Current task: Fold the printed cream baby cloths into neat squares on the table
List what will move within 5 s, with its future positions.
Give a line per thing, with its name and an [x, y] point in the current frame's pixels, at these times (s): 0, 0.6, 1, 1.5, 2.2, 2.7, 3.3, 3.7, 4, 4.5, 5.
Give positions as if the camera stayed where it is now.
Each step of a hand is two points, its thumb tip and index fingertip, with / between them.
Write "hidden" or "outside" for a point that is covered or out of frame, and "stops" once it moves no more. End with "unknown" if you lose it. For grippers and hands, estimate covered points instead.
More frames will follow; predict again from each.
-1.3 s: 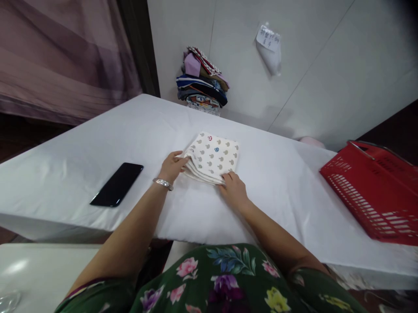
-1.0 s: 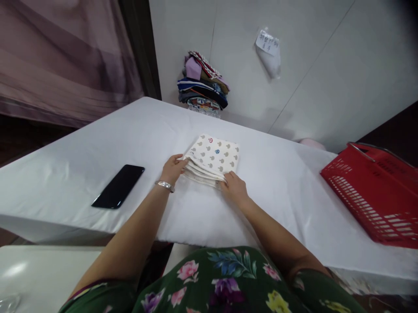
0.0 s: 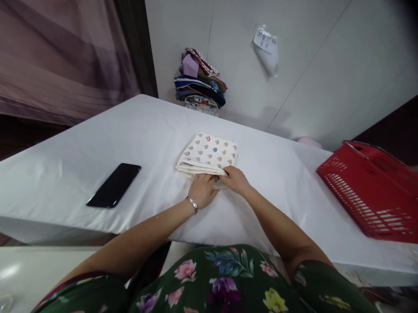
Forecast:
stack of folded printed cream baby cloths: [209, 156] [209, 156] [210, 158] [211, 158] [213, 160] [230, 175] [232, 175] [228, 177] [242, 163] stops
left hand: [217, 190]/[218, 179] [223, 190]/[224, 182] [230, 202]/[229, 187] [207, 195]/[212, 182] [194, 171]/[190, 163] [220, 172]/[215, 166] [208, 156]/[202, 150] [210, 154]/[200, 152] [221, 151]/[213, 151] [214, 157]/[214, 153] [211, 154]/[214, 153]
right hand: [221, 176]/[222, 177] [222, 176]/[222, 176] [223, 181]/[223, 179] [227, 186]/[224, 176] [235, 184]/[232, 175] [260, 190]/[257, 179] [262, 175]/[260, 167] [240, 160]/[241, 161] [251, 148]/[253, 144] [230, 161]/[230, 156] [226, 157]/[224, 154]

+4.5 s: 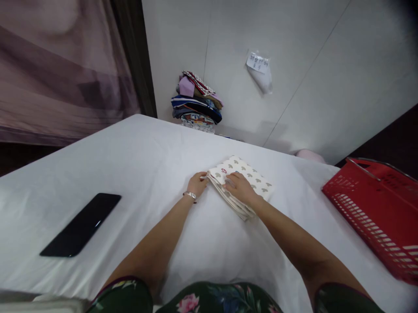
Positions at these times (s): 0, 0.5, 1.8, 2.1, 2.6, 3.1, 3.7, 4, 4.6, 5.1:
left hand: [208, 179]/[208, 175] [205, 176]/[208, 174] [209, 180]/[210, 178] [212, 180]/[211, 181] [206, 178]/[207, 180] [206, 176]/[206, 177] [203, 174]/[205, 173] [204, 175]/[206, 171] [206, 171]/[205, 175] [205, 171]/[204, 175]
right hand: [225, 185]/[225, 178] [222, 179]/[220, 175] [221, 180]/[219, 176] [220, 180]/[219, 177] [221, 182]/[220, 174] [220, 183]/[220, 174] [212, 190]/[216, 176] [217, 196]/[213, 180] [221, 194]/[219, 183] [233, 204]/[230, 201]

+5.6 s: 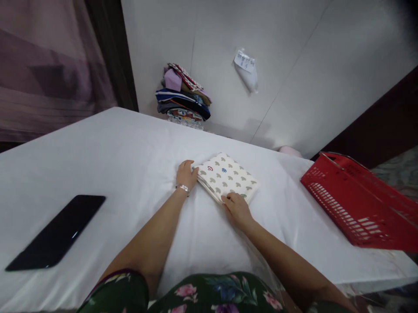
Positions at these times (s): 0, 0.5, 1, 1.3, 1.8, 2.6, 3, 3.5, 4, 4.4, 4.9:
stack of folded printed cream baby cloths: [226, 179] [225, 178] [227, 178] [226, 179] [223, 178] [224, 179] [233, 187] [235, 185] [227, 185] [230, 188] [231, 189]
left hand: [197, 167]/[195, 162] [213, 181]/[213, 173] [213, 181]/[213, 172] [212, 181]/[212, 172] [227, 183]/[222, 173] [205, 180]/[199, 175] [216, 177]/[215, 178] [224, 174]/[219, 171] [210, 175]/[204, 174] [204, 201]/[198, 199] [206, 206]/[205, 202]
right hand: [225, 205]/[221, 199] [227, 218]/[220, 209] [220, 220]/[224, 199] [221, 234]/[222, 212] [244, 186]/[244, 177] [246, 177]/[247, 173] [254, 185]/[251, 187] [253, 183]/[252, 182] [248, 195]/[248, 188] [231, 205]/[226, 201] [217, 205]/[212, 199]

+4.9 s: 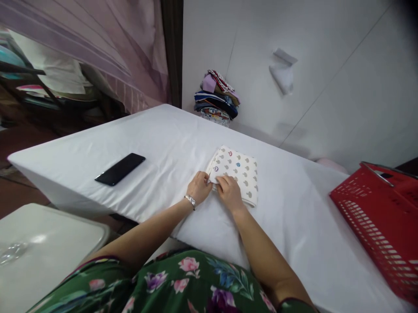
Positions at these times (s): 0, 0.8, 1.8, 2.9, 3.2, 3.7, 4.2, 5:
left hand: [209, 183]/[209, 179] [208, 179]/[208, 181] [210, 179]/[206, 180] [212, 177]/[205, 178] [212, 178]/[207, 178] [211, 174]/[210, 175] [212, 179]/[209, 178] [209, 180]/[206, 176]
right hand: [218, 184]/[215, 179] [214, 186]/[213, 179] [217, 182]/[214, 177] [218, 176]/[218, 176] [218, 175]/[218, 172] [212, 183]/[209, 175] [225, 151]/[226, 148] [221, 148]/[224, 147]

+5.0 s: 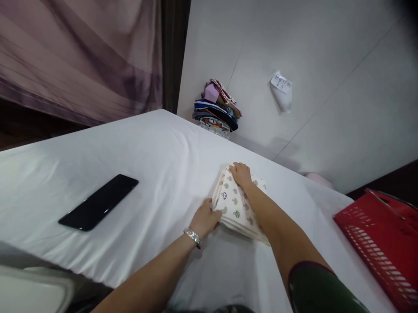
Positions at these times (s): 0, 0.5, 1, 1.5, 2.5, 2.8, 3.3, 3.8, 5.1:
stack of folded printed cream baby cloths: [240, 203] [241, 206] [241, 202] [247, 204] [256, 206] [257, 206] [258, 207] [257, 207] [254, 204]
left hand: [222, 211]/[216, 203] [223, 212]/[214, 201] [224, 210]/[215, 201] [229, 206]/[225, 193] [229, 205]/[228, 197] [231, 203]/[227, 194] [231, 202]/[228, 193] [230, 201]/[227, 196] [235, 197]/[230, 191]
right hand: [231, 167]/[232, 164] [224, 175]/[226, 166] [241, 185]/[244, 174] unknown

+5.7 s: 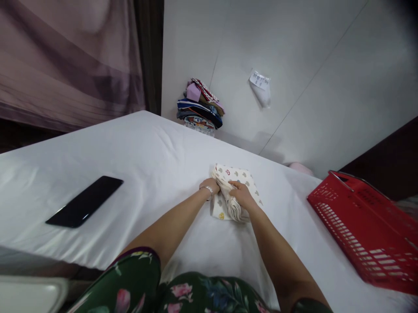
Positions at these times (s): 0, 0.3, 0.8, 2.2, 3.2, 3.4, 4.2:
left hand: [219, 190]/[218, 187] [219, 189]/[218, 187] [216, 182]/[211, 181] [216, 184]/[215, 187] [213, 181]/[212, 183] stops
right hand: [232, 192]/[228, 182] [234, 193]/[229, 182] [217, 199]/[217, 190] [252, 192]/[250, 193] [245, 182]/[246, 182] [244, 181]/[248, 178] [214, 178]/[212, 171]

